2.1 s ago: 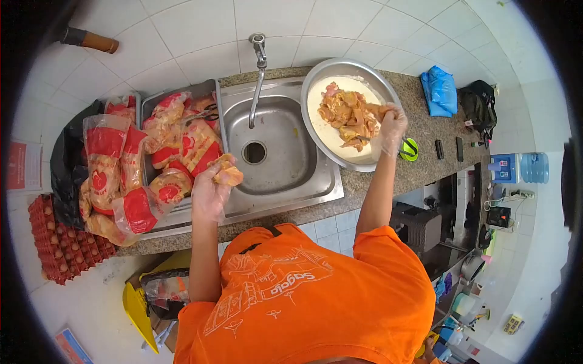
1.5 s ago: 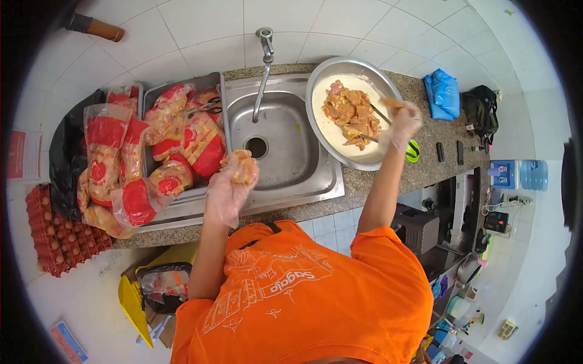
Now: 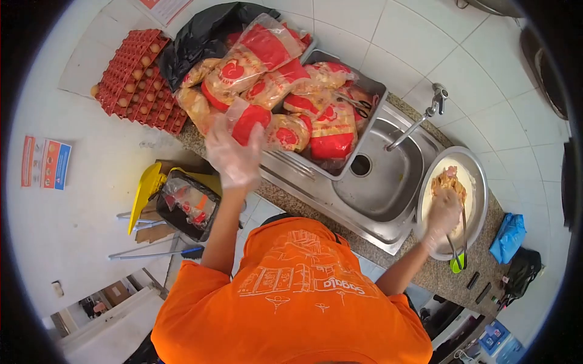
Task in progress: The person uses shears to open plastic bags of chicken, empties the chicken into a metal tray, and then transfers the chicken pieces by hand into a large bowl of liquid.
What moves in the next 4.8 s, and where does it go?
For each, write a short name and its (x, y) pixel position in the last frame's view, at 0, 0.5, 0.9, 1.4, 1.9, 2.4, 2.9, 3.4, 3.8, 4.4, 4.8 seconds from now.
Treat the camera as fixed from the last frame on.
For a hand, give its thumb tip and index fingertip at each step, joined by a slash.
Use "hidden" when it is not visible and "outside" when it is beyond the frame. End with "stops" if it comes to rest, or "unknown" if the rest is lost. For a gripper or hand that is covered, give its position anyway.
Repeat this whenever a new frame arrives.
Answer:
red and clear bag of chicken: (323, 79) (323, 79) (333, 78) (330, 94) (340, 122) (333, 117) (306, 79) (307, 78) (309, 70) (308, 50) (312, 63)
left hand: (257, 122)/(228, 115) (240, 109)/(224, 111) (334, 130)/(324, 124) (322, 119)/(309, 107) (345, 95)/(344, 91) (359, 78)/(346, 83) (315, 53)/(309, 42) (314, 49)/(299, 47) (318, 19)/(312, 18) outside outside
right hand: (442, 187)/(447, 190) (355, 95)/(355, 95) (308, 72)/(308, 67) (341, 115)/(337, 112) (332, 156)/(326, 153) (336, 157)/(332, 152) (359, 97)/(358, 93) (349, 104)/(352, 103) (353, 101)/(356, 98) (345, 79)/(331, 68) (357, 90)/(352, 80)

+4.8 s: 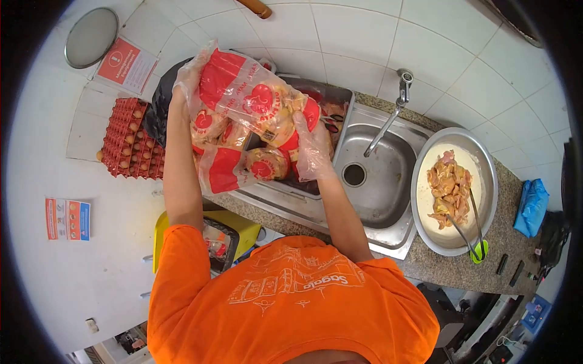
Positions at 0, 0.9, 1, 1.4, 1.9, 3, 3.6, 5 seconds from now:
black-handled kitchen shears: (331, 121) hidden hidden hidden (326, 126) (298, 119) (340, 134) (326, 138)
red and clear bag of chicken: (257, 98) (268, 82) (269, 89) (268, 118) (272, 110) (269, 118) (252, 143) (265, 152)
red and clear bag of chicken: (297, 96) (297, 96) (297, 96) (297, 96) (297, 96) (297, 96) (297, 96) (279, 88)
left hand: (206, 44)/(216, 42) (230, 32)/(244, 34) (223, 44)/(241, 45) (237, 95)/(223, 95) (270, 63)/(270, 54) (260, 96)/(264, 108) (224, 113)/(205, 109) (263, 63)/(271, 65)
right hand: (298, 112)/(296, 101) (326, 114)/(326, 114) (325, 114)/(327, 115) (325, 121)/(327, 116) (337, 124)/(319, 123) (304, 113)/(294, 113) (338, 127)/(329, 133) (329, 137)/(314, 140)

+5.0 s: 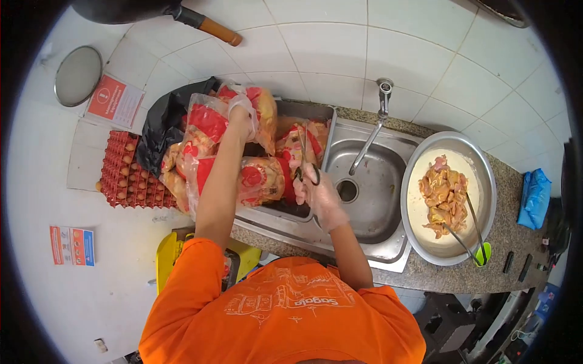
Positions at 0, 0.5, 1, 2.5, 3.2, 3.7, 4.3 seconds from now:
black-handled kitchen shears: (305, 162) (294, 166) (281, 166) (266, 145) (340, 170) (338, 183) (332, 193)
red and clear bag of chicken: (258, 115) (291, 131) (278, 129) (261, 143) (257, 118) (255, 108) (255, 108)
left hand: (241, 90)/(249, 91) (275, 89)/(276, 99) (257, 94)/(263, 94) (228, 122)/(239, 127) (238, 71)/(238, 72) (283, 122)/(272, 108) (315, 188)/(313, 190)
right hand: (307, 161)/(294, 165) (305, 165)/(280, 172) (281, 168)/(284, 180) (274, 136)/(266, 148) (345, 169)/(331, 171) (342, 183)/(329, 184) (332, 195)/(321, 196)

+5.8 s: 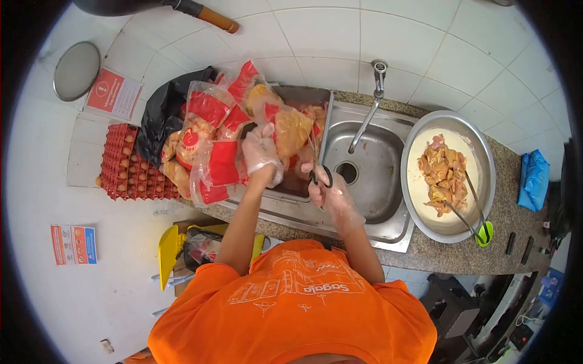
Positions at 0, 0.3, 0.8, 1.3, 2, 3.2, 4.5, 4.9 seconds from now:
black-handled kitchen shears: (316, 164) (302, 165) (289, 155) (295, 173) (293, 150) (346, 182) (313, 170) (307, 168)
red and clear bag of chicken: (284, 127) (294, 122) (289, 132) (278, 133) (272, 140) (276, 105) hidden (294, 101)
red and clear bag of chicken: (314, 118) (314, 118) (314, 118) (314, 118) (314, 118) (314, 118) (277, 99) (279, 143)
left hand: (265, 124)/(267, 130) (262, 113)/(266, 107) (264, 123)/(265, 135) (246, 121)/(249, 131) (252, 141)/(251, 159) (283, 109)/(276, 103) (227, 63)/(254, 65) (263, 137)/(257, 132)
right hand: (319, 164)/(307, 170) (314, 164)/(289, 171) (292, 158)/(292, 165) (297, 172)/(303, 183) (297, 146)/(298, 153) (350, 179)/(337, 183) (315, 172)/(305, 176) (312, 169)/(300, 176)

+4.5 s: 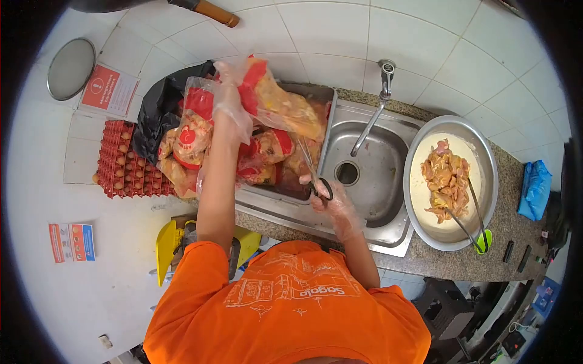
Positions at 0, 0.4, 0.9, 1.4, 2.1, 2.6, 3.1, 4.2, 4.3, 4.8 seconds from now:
black-handled kitchen shears: (313, 176) (308, 173) (299, 154) (299, 181) (290, 159) (287, 153) (289, 174) (309, 111) (341, 94) (365, 163)
red and clear bag of chicken: (278, 102) (279, 145) (295, 125) (297, 136) (288, 133) (291, 129) (284, 138) (273, 143) (277, 140) (270, 98)
left hand: (224, 60)/(254, 62) (262, 137)/(256, 131) (278, 103)/(265, 94) (266, 102)/(261, 89) (249, 106)/(247, 98) (260, 108)/(256, 94) (244, 119)/(244, 103) (242, 129)/(238, 118) (242, 117)/(241, 107) (237, 62)/(235, 63)
right hand: (316, 178)/(305, 180) (312, 174)/(299, 180) (315, 151)/(288, 158) (309, 176)/(288, 181) (291, 167)/(278, 166) (292, 145)/(275, 148) (297, 169)/(280, 179) (310, 115)/(311, 123) (349, 99)/(346, 99) (375, 163)/(372, 174)

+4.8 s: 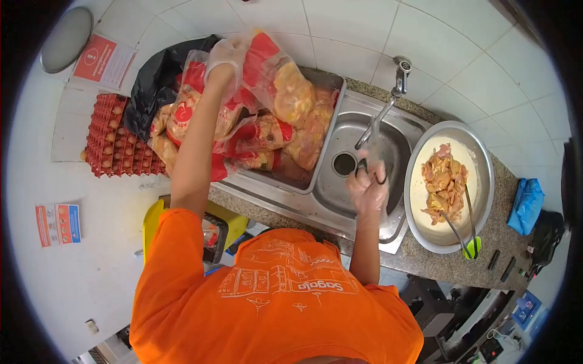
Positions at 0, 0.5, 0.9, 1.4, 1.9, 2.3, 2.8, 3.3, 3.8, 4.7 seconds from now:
black-handled kitchen shears: (372, 159) (349, 182) (361, 187) (329, 186) (311, 183) (311, 182) (300, 175) (350, 107) (304, 127) (252, 192)
red and clear bag of chicken: (281, 80) (292, 94) stops
red and clear bag of chicken: (312, 132) (311, 140) (313, 130) (293, 133) (271, 145) (284, 144) (295, 150) (289, 159) (272, 156) (248, 163)
left hand: (246, 39)/(244, 39) (332, 91)/(328, 86) (329, 88)/(327, 90) (262, 115)/(266, 115) (258, 143)/(242, 142) (270, 108)/(273, 112) (277, 117)/(287, 126) (277, 137)/(279, 146) (248, 124)/(250, 120) (235, 128)/(242, 119)
right hand: (382, 159)/(378, 171) (351, 182)/(340, 180) (367, 188)/(349, 184) (336, 187)/(325, 189) (313, 187)/(302, 188) (315, 186)/(302, 186) (308, 177)/(289, 179) (361, 107)/(347, 108) (313, 128)/(322, 129) (274, 203)/(274, 193)

